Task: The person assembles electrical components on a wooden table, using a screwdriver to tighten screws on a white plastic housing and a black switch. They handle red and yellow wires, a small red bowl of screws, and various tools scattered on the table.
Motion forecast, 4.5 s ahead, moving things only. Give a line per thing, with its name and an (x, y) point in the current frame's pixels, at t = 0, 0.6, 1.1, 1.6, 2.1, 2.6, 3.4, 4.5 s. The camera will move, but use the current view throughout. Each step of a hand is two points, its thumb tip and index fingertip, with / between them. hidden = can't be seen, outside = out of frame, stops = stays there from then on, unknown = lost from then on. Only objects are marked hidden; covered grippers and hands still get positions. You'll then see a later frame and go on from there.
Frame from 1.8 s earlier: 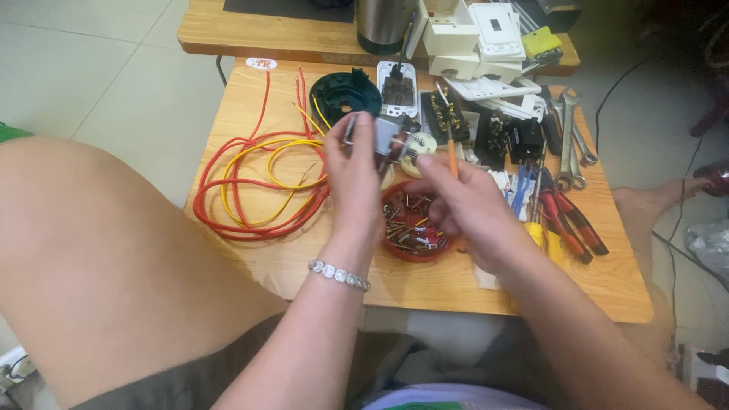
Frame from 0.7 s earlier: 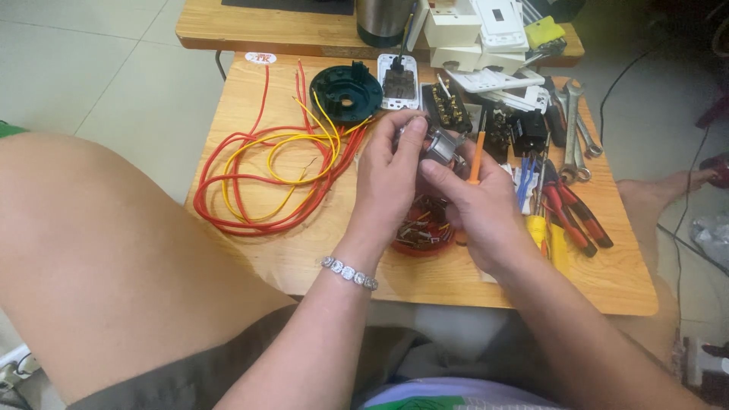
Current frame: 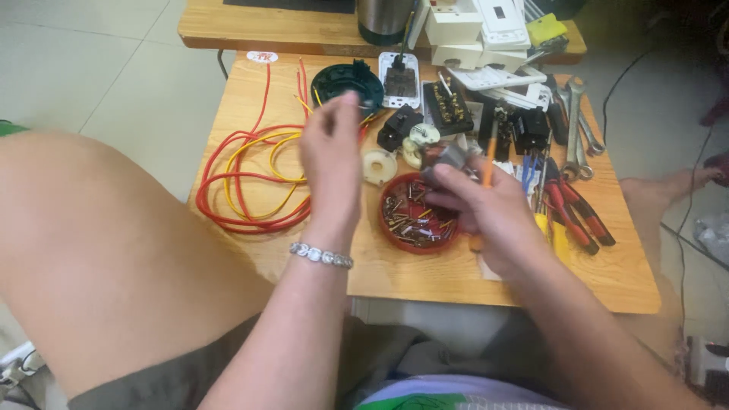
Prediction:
orange screwdriver: (487, 171) (487, 179) (477, 180) (477, 172) (466, 170) (467, 167) (499, 172) (486, 173)
motor rotor with shaft: (448, 163) (448, 171) (440, 170) (435, 165) (421, 160) (419, 160) (439, 142) (339, 152)
metal motor stator: (445, 165) (446, 171) (437, 170) (428, 164) (413, 165) (411, 165) (402, 190) hidden
left hand: (354, 94)/(353, 102) (357, 180)/(354, 179) (405, 130)/(408, 136) (440, 151)/(430, 137) (419, 127)/(421, 139) (417, 119)/(422, 146) (428, 137)/(416, 162) (335, 165)/(342, 148)
right hand: (440, 170)/(447, 160) (442, 173)/(447, 173) (422, 186)/(443, 157) (416, 182)/(438, 151) (411, 193)/(431, 142) (419, 187)/(433, 145) (452, 155)/(456, 144) (441, 171)/(448, 145)

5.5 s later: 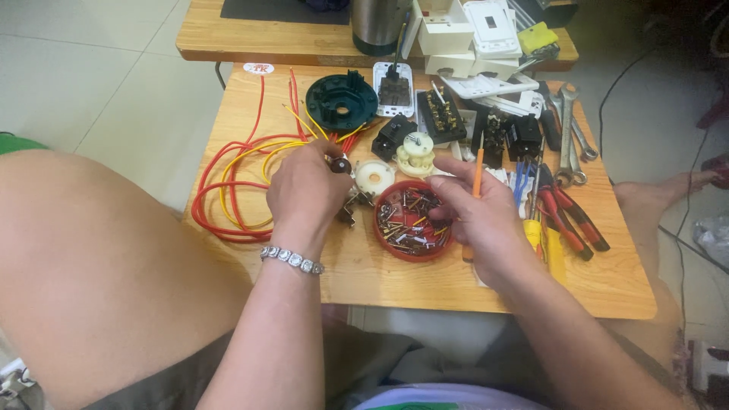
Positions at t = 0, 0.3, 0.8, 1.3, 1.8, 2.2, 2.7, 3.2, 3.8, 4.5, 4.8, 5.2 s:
orange screwdriver: (477, 182) (476, 183) (473, 186) (465, 189) (450, 198) (452, 198) (452, 199) (450, 204) (454, 199) (462, 198) (464, 198) (468, 202)
metal motor stator: hidden hidden hidden (339, 152) (312, 144) (339, 182) (345, 189) (349, 182) (349, 182) hidden hidden hidden
looped yellow wires: (255, 171) (255, 171) (255, 171) (251, 163) (237, 166) (257, 165) stops
left hand: (335, 183)/(341, 160) (318, 180)/(324, 167) (314, 187)/(303, 182) (332, 102)/(338, 114) (315, 122)/(299, 127) (337, 155)/(324, 155) (334, 170)/(317, 169) (340, 160)/(315, 160) (340, 151)/(328, 147) (381, 165)/(380, 155) (391, 141)/(386, 113) (384, 112)/(386, 81)
right hand: (432, 183)/(437, 162) (436, 184)/(439, 163) (434, 187)/(435, 166) (427, 194)/(429, 173) (423, 205)/(418, 183) (421, 204)/(417, 186) (424, 208)/(420, 187) (422, 214)/(418, 193) (426, 210)/(420, 192) (426, 202)/(422, 195) (430, 197)/(422, 187) (431, 203)/(421, 192)

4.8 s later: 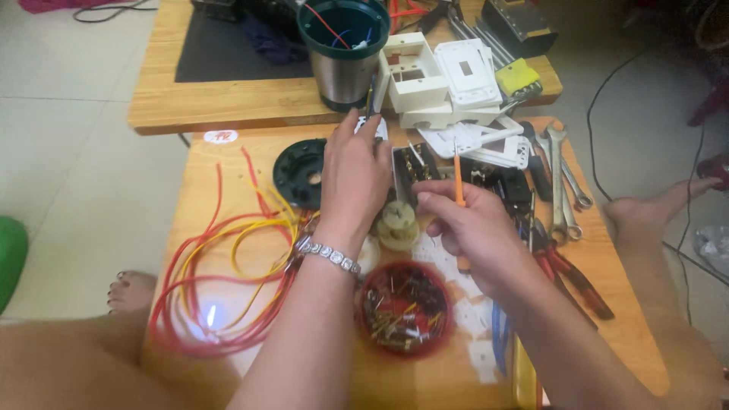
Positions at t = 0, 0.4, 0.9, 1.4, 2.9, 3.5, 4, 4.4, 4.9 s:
orange screwdriver: (459, 197) (463, 201) (461, 201) (478, 190) (404, 179) (404, 183) (407, 184) (408, 184) (413, 185)
white socket plate with black switch and wires: (374, 129) (379, 126) (388, 123) (439, 149) (387, 134) (385, 148) (386, 148) (387, 149) (393, 148)
left hand: (386, 144)/(380, 116) (378, 115)/(379, 85) (382, 108)/(386, 71) (422, 135)/(429, 97) (353, 139)/(369, 135) (352, 146)/(368, 146) (352, 148)/(368, 146) (354, 147)/(367, 143) (356, 148)/(359, 138)
right hand: (425, 197)/(418, 188) (426, 203)/(417, 193) (428, 203)/(418, 193) (443, 187)/(445, 171) (416, 196)/(404, 179) (417, 190)/(399, 184) (419, 188)/(400, 183) (420, 189)/(400, 183) (422, 188)/(406, 179)

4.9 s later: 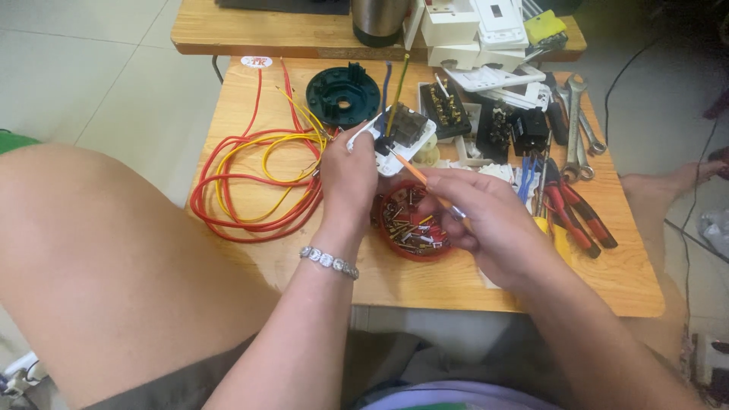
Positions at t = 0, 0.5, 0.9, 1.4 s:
orange screwdriver: (421, 178) (426, 188) (435, 185) (430, 194)
white socket plate with black switch and wires: (400, 138) (408, 145) (413, 148) (408, 143)
left hand: (360, 137)/(363, 126) (381, 151)/(387, 137) (382, 150)/(388, 136) (377, 145)/(381, 131)
right hand: (431, 181)/(414, 170) (436, 194)/(423, 175) (439, 200)/(429, 179) (444, 207)/(427, 184)

